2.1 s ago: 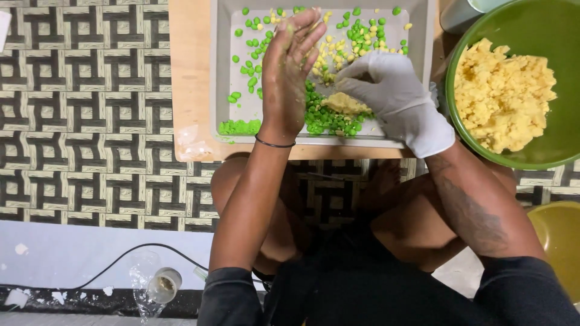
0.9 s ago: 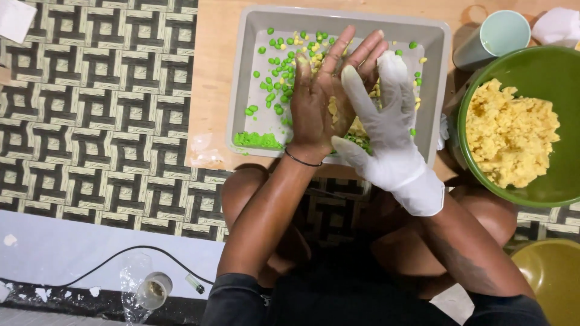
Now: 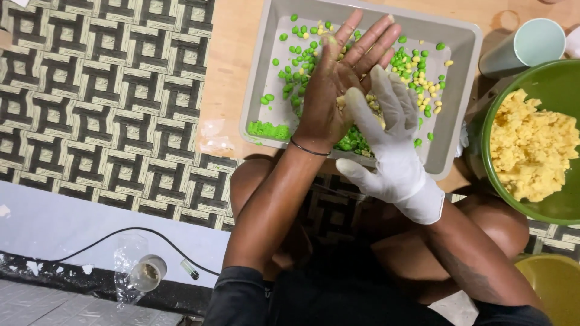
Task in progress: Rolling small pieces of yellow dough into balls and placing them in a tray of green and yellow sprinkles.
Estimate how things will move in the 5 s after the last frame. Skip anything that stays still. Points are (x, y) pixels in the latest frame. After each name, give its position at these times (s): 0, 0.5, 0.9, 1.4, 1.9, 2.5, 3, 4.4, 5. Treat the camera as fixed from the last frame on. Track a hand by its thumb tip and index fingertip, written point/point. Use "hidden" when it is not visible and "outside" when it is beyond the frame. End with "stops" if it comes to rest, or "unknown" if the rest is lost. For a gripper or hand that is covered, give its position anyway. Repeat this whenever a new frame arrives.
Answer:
left hand: (321, 39)/(360, 11) (306, 54)/(368, 16) (309, 62)/(371, 27) (293, 60)/(350, 25) (271, 63)/(313, 34) (282, 57)/(326, 36) (334, 49)/(380, 34) (311, 52)/(368, 18) (302, 45)/(365, 8)
right hand: (336, 160)/(351, 95) (334, 162)/(354, 91) (337, 154)/(358, 80) (360, 125)/(361, 106) (356, 128)/(353, 108) (356, 110)/(357, 102) (378, 111)/(374, 75) (333, 141)/(351, 78) (346, 138)/(367, 73)

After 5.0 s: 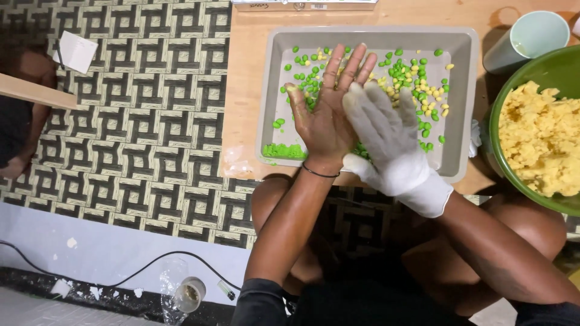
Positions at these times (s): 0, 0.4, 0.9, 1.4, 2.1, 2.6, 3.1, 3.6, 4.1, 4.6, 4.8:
left hand: (293, 86)/(346, 46) (289, 87)/(344, 46) (277, 89)/(321, 50) (276, 92)/(317, 53) (314, 85)/(358, 55) (340, 83)/(351, 59) (290, 83)/(346, 47) (286, 89)/(336, 52) (254, 98)/(285, 65) (260, 98)/(292, 67) (269, 95)/(303, 65)
right hand: (341, 158)/(350, 100) (348, 137)/(345, 105) (373, 132)/(365, 116) (370, 132)/(375, 126) (370, 127)/(371, 118) (370, 139)/(361, 106) (328, 182)/(333, 118) (348, 147)/(340, 128) (373, 131)/(382, 121) (389, 129)/(397, 131) (388, 135)/(398, 140)

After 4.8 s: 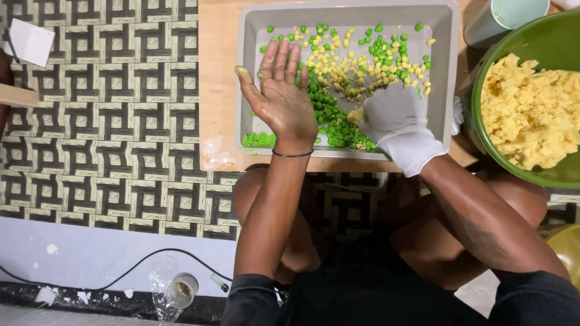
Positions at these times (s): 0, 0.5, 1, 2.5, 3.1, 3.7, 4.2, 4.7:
small piece of yellow dough: hidden (342, 106) (334, 98) (347, 95) (351, 90) (343, 87) (335, 85) hidden
left hand: (241, 74)/(277, 38) (311, 62)/(361, 32) (313, 53)/(351, 27) (294, 70)/(344, 14) (301, 77)/(330, 24) (296, 65)/(350, 21) (301, 63)/(344, 19) (298, 62)/(341, 19)
right hand: (371, 113)/(381, 118) (348, 115)/(343, 103) (349, 114)/(328, 93) (355, 112)/(349, 103) (355, 101)/(357, 96) (343, 96)/(341, 77) (343, 105)/(340, 94) (344, 110)/(340, 89)

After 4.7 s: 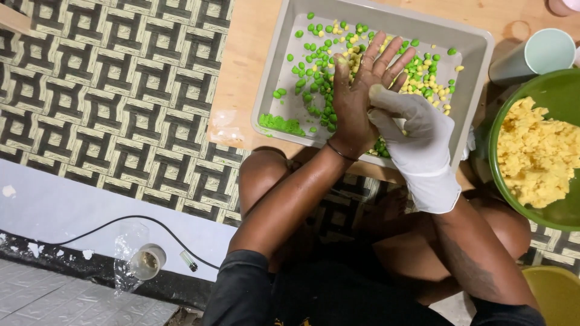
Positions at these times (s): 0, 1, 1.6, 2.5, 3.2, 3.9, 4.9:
left hand: (340, 61)/(386, 31) (318, 67)/(372, 24) (289, 63)/(319, 34) (331, 60)/(367, 40) (366, 60)/(390, 43) (311, 55)/(382, 14) (307, 55)/(376, 15)
right hand: (376, 117)/(379, 96) (362, 124)/(358, 99) (376, 121)/(381, 110) (392, 119)/(395, 111) (396, 133)/(392, 82) (344, 170)/(361, 101) (375, 147)/(386, 89)

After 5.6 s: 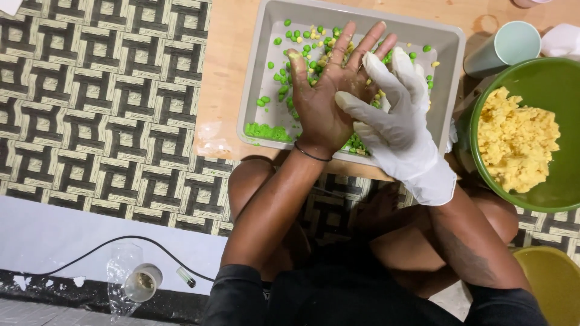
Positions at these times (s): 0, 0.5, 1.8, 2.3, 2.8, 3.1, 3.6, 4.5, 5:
left hand: (293, 54)/(353, 20) (318, 59)/(383, 35) (281, 66)/(314, 29) (274, 63)/(300, 34) (286, 62)/(312, 36) (312, 51)/(360, 36) (328, 53)/(368, 34) (291, 50)/(356, 13) (300, 47)/(362, 11)
right hand: (354, 123)/(341, 97) (353, 124)/(353, 103) (349, 117)/(349, 102) (367, 123)/(372, 107) (374, 117)/(387, 118) (376, 111)/(380, 106) (361, 112)/(354, 73) (327, 146)/(340, 84) (340, 146)/(359, 79)

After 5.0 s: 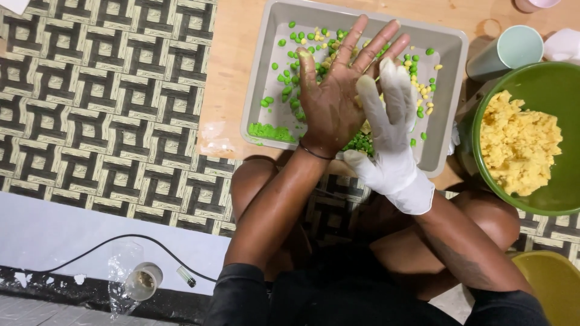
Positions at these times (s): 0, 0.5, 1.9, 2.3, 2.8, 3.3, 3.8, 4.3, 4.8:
left hand: (303, 52)/(365, 16) (301, 55)/(370, 20) (305, 64)/(369, 24) (302, 67)/(356, 26) (287, 68)/(328, 26) (268, 65)/(296, 36) (279, 61)/(310, 35) (304, 56)/(347, 35) (340, 62)/(385, 43)
right hand: (342, 150)/(361, 84) (355, 137)/(387, 71) (336, 171)/(348, 94) (340, 154)/(355, 81) (335, 152)/(341, 98) (387, 98)/(379, 79) (368, 123)/(377, 117) (374, 117)/(379, 111) (375, 119)/(367, 85)

